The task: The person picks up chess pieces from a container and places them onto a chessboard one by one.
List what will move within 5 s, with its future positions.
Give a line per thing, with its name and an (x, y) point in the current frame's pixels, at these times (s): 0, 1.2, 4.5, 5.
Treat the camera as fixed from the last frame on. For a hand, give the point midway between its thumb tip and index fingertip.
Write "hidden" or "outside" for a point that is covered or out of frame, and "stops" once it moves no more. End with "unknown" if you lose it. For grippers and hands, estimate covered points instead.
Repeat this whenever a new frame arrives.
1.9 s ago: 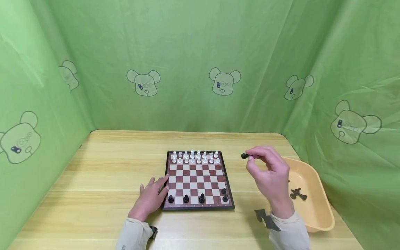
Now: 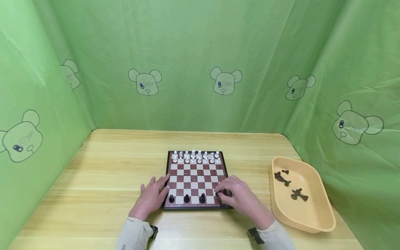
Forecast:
tall black chess piece: (303, 197) (303, 197) hidden (294, 182)

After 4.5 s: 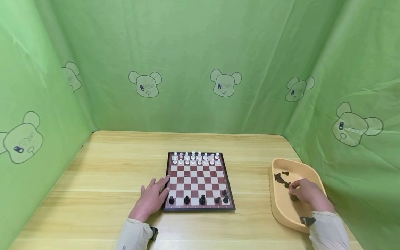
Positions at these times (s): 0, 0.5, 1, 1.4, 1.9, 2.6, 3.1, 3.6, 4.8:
tall black chess piece: hidden (293, 183) (288, 162) (264, 156) (244, 155) (237, 161) (238, 163) (224, 168) (203, 177)

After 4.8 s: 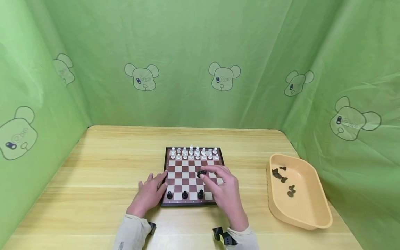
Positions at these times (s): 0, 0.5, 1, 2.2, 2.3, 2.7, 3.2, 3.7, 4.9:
tall black chess piece: (201, 173) (205, 175) (207, 174) (194, 189) (193, 190) (193, 193) stops
right hand: (211, 172) (214, 173) (217, 172) (203, 187) (202, 188) (201, 190) (201, 191) (227, 178) (296, 181)

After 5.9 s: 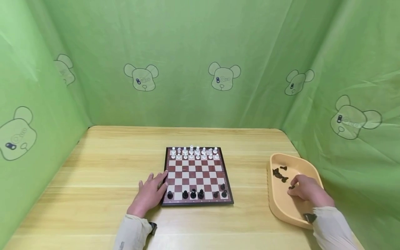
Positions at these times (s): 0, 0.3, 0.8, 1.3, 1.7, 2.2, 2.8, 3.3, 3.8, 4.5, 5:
black chess bishop: (292, 187) (291, 187) (289, 183) (273, 167) (254, 154) (239, 151) (237, 155) (222, 159) (214, 172) (210, 181) (208, 190)
right hand: (298, 188) (300, 187) (298, 181) (280, 161) (264, 150) (250, 148) (245, 152) (229, 155) (221, 168) (216, 178) (213, 185)

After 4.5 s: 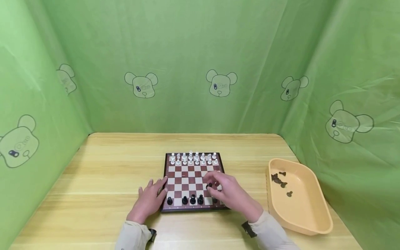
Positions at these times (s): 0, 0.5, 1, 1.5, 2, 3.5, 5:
black chess bishop: (209, 186) (207, 195) (207, 198) stops
black chess pawn: hidden hidden hidden hidden hidden (279, 175) (266, 149)
right hand: (215, 183) (213, 190) (214, 193) (214, 194) (252, 168) (284, 173) (271, 149)

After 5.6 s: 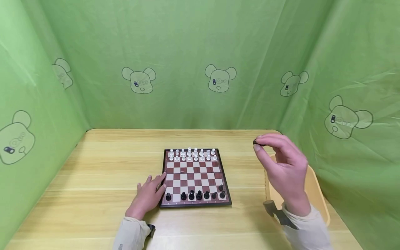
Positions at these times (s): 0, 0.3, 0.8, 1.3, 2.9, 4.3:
black chess pawn: (258, 143) (248, 143) (235, 148) (225, 156) (212, 183) (213, 188)
right hand: (266, 145) (257, 147) (243, 151) (234, 157) (221, 181) (221, 187)

